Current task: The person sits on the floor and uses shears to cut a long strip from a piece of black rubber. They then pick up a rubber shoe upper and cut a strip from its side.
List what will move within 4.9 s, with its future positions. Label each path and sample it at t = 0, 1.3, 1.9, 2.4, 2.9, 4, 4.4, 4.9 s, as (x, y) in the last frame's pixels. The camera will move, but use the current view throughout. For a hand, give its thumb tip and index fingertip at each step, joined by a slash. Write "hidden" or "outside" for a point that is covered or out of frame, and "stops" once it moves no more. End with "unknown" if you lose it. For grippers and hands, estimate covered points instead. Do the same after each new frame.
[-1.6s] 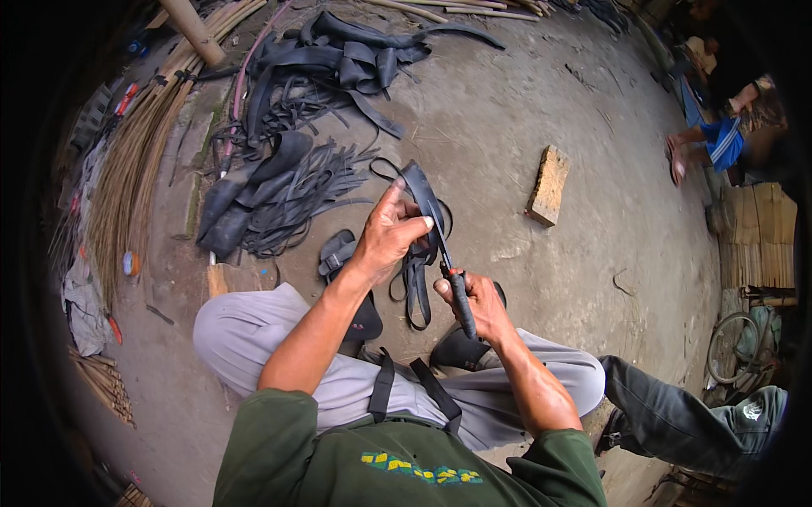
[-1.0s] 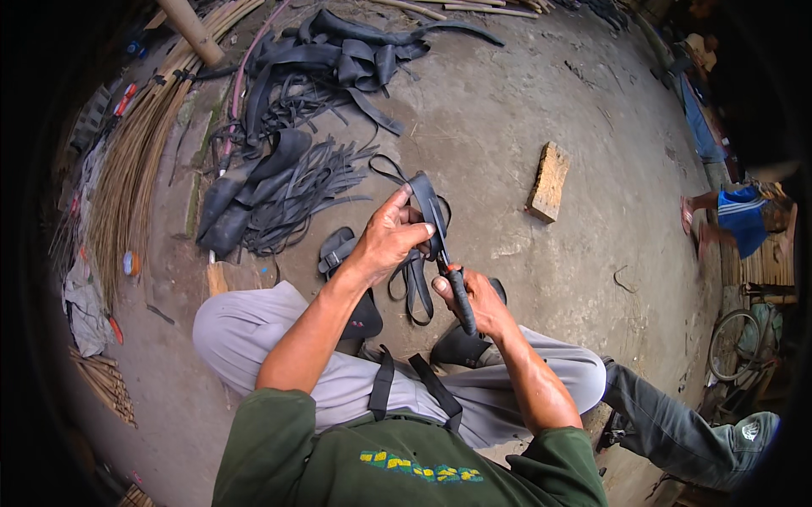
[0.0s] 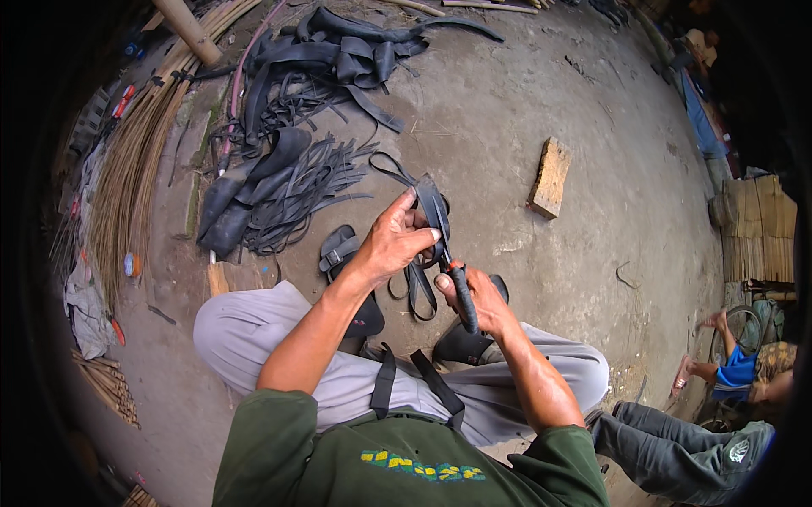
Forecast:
long black rubber strip: (433, 215) (428, 210) (423, 203) (431, 214) (435, 217) (426, 205) (430, 210) (423, 202)
left hand: (438, 230)/(439, 207) (434, 222)/(434, 199) (424, 217)/(424, 189) (437, 233)/(439, 209) (437, 233)/(439, 207) (430, 223)/(431, 195) (430, 225)/(432, 201) (426, 219)/(426, 197)

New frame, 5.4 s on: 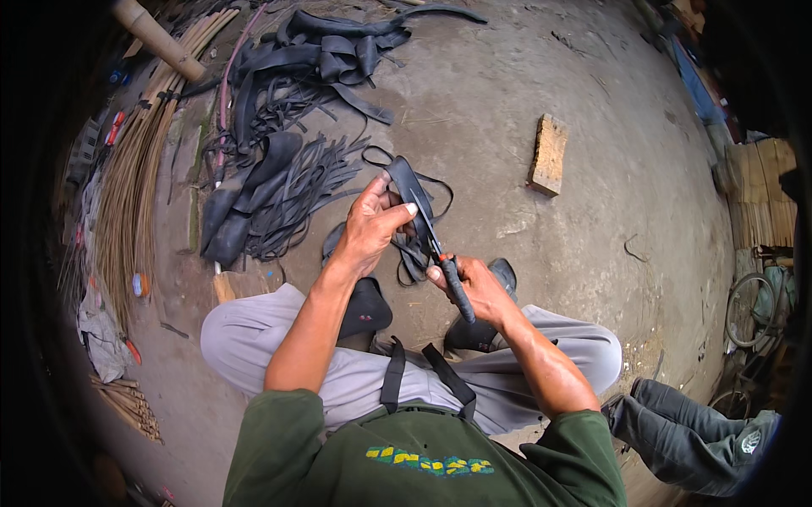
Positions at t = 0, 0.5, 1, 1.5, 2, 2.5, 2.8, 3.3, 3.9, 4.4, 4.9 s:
long black rubber strip: (410, 193) (420, 201) (423, 204) (417, 196) (407, 187) (417, 200) (410, 191) (419, 199) (417, 192) (408, 187) (408, 189)

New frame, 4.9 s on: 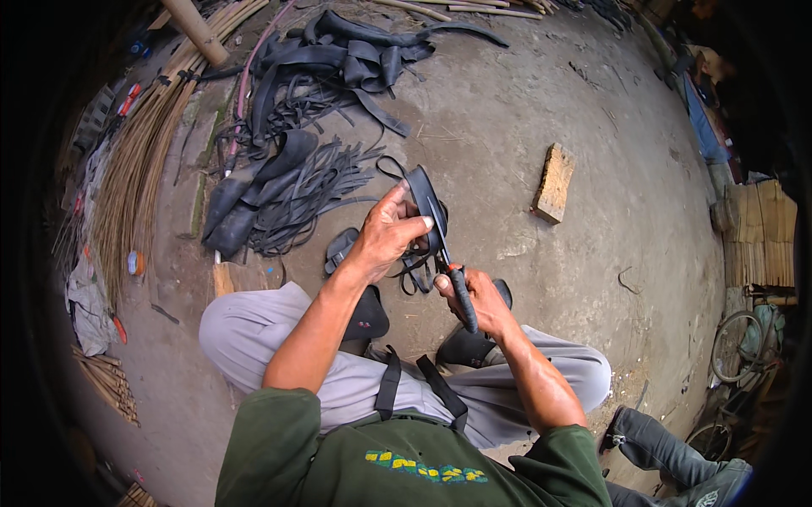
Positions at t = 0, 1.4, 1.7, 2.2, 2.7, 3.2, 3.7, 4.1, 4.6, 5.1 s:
long black rubber strip: (425, 203) (432, 210) (434, 216) (432, 212) (428, 204) (426, 201) (435, 217) stops
left hand: (431, 222)/(435, 192) (434, 226)/(436, 203) (435, 228)/(437, 208) (435, 230)/(437, 205) (431, 223)/(432, 198) (431, 223)/(433, 202) (437, 232)/(438, 207) stops

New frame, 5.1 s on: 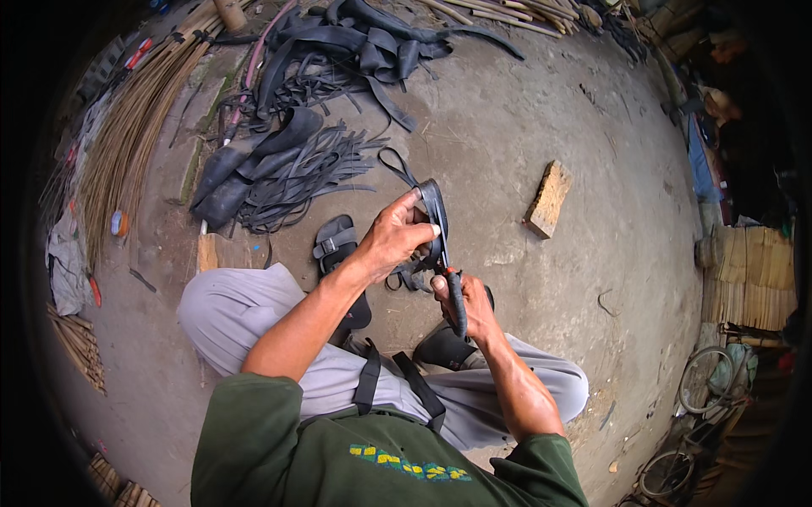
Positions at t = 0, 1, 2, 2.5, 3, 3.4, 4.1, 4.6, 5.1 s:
long black rubber strip: (435, 213) (430, 206) (428, 211) (426, 206) (427, 205) (423, 207) (416, 198) (415, 205) (418, 218)
left hand: (435, 226)/(440, 207) (430, 220)/(434, 202) (431, 229)/(436, 210) (430, 232)/(435, 218) (430, 233)/(435, 216) (425, 233)/(432, 215) (421, 223)/(425, 206) (422, 222)/(424, 209) (421, 232)/(425, 217)

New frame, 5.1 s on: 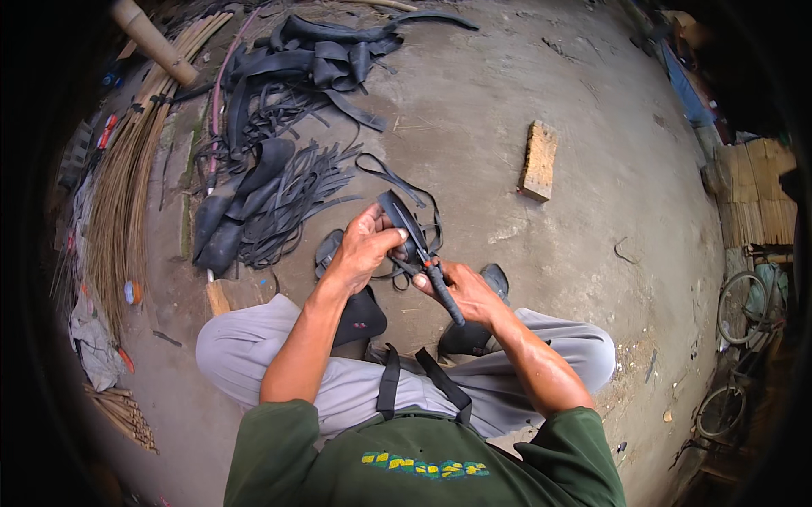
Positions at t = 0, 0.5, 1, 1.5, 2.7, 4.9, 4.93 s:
shears with black wrapped handles: (429, 264) (433, 262) (432, 262) (433, 263) (443, 255) (503, 174) (502, 177)
long black rubber strip: (398, 218) (408, 225) (407, 224) (411, 232) (425, 230) (444, 203) (441, 205)
left hand: (404, 231)/(406, 215) (411, 233)/(411, 217) (408, 228)/(402, 201) (413, 241)/(424, 225) (429, 251)/(429, 251) (432, 199)/(441, 217) (432, 199)/(443, 226)
right hand: (415, 279)/(439, 287) (417, 277)/(439, 285) (418, 275)/(445, 289) (420, 276)/(445, 291) (429, 270)/(453, 293) (458, 202)/(465, 207) (460, 201)/(466, 204)

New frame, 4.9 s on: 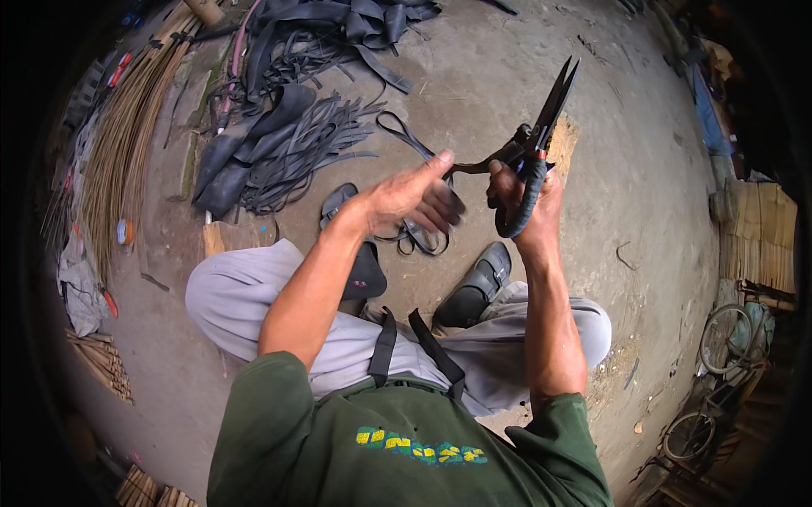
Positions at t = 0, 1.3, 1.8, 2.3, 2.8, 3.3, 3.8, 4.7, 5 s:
shears with black wrapped handles: (538, 151) (705, 230) (538, 163) (483, 204) (454, 216) (443, 224) (490, 201) (467, 207) (468, 205)
long black rubber strip: (472, 167) (494, 230) (459, 208) (443, 232) (422, 220) (408, 225) (448, 219) (438, 214) (444, 212)
left hand: (463, 160)/(467, 191) (309, 105)/(321, 105) (398, 151)/(412, 154) (433, 255)/(432, 265) (406, 204)/(420, 205) (398, 182)/(409, 179) (435, 226)/(436, 234) (427, 206)/(433, 215) (435, 213)/(438, 219)
right hand: (492, 167)/(498, 171) (692, 223)/(690, 221) (516, 183)/(516, 191) (461, 218)/(458, 223) (437, 244)/(441, 244) (428, 248)/(433, 249) (464, 213)/(464, 218) (441, 224)/(446, 231) (443, 225)/(448, 229)

